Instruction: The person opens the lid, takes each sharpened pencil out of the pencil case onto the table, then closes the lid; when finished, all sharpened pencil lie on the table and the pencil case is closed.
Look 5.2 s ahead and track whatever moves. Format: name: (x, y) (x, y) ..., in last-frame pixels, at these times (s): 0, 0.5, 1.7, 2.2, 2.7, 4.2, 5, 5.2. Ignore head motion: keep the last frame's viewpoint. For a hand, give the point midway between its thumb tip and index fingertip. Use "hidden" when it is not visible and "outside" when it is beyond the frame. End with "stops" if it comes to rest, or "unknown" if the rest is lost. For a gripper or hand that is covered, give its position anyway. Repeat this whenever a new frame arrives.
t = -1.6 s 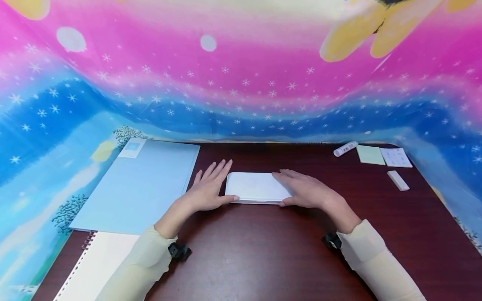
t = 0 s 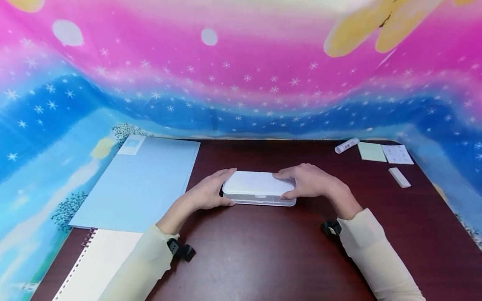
white plastic pencil case: (259, 189) (260, 187) (260, 179) stops
right hand: (273, 186) (277, 169) (287, 158) (284, 159) (284, 166) (280, 173) (276, 187) (276, 188)

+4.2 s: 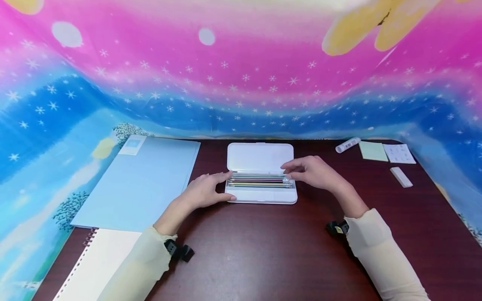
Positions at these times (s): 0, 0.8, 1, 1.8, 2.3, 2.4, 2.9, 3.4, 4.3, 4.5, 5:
yellow pencil: (259, 183) (259, 183) (259, 183) (266, 181) (279, 170) (283, 167) (296, 163) (319, 170) (320, 177) stops
right hand: (280, 172) (276, 186) (276, 188) (283, 179) (298, 168) (300, 166) (316, 162) (338, 169) (335, 175) stops

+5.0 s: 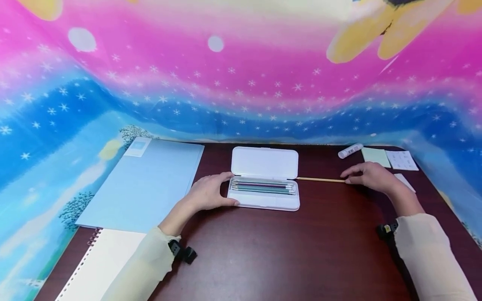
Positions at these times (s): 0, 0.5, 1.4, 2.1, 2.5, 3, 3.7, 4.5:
dark teal pencil: (263, 190) (263, 190) (263, 190) (260, 188) (260, 188) (263, 188) (277, 174) (310, 173)
right hand: (339, 179) (321, 169) (273, 187) (271, 189) (273, 189) (275, 185) (295, 171) (327, 172)

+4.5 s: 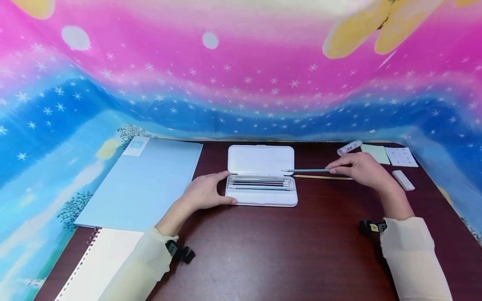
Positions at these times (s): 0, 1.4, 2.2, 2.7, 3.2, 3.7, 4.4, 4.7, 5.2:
dark teal pencil: (308, 171) (320, 180) stops
light blue pencil: (260, 189) (260, 189) (260, 189) (260, 189) (260, 189) (258, 187) (274, 174) (288, 171) (307, 169)
right hand: (325, 169) (333, 179) (328, 179) (294, 177) (270, 189) (269, 189) (290, 178) (302, 174) (322, 172)

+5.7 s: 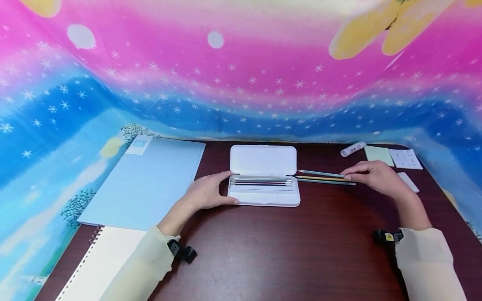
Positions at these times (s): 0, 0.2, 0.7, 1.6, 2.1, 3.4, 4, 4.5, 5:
right hand: (339, 176) (343, 177) (341, 182) (336, 183) (335, 180) (270, 188) (272, 189) (273, 189) (274, 185)

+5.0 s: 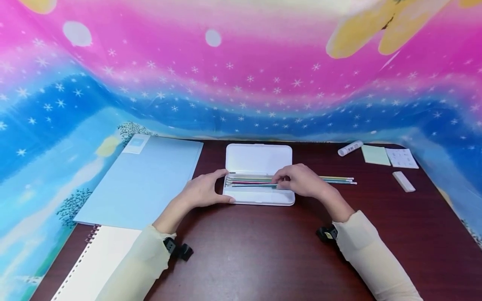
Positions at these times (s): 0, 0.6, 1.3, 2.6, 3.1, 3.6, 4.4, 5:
green pencil: (258, 184) (270, 177) (300, 177) (320, 183) (320, 183) (316, 183) stops
right hand: (271, 184) (289, 177) (315, 177) (337, 183) (337, 183) (327, 174) (290, 174) (271, 181)

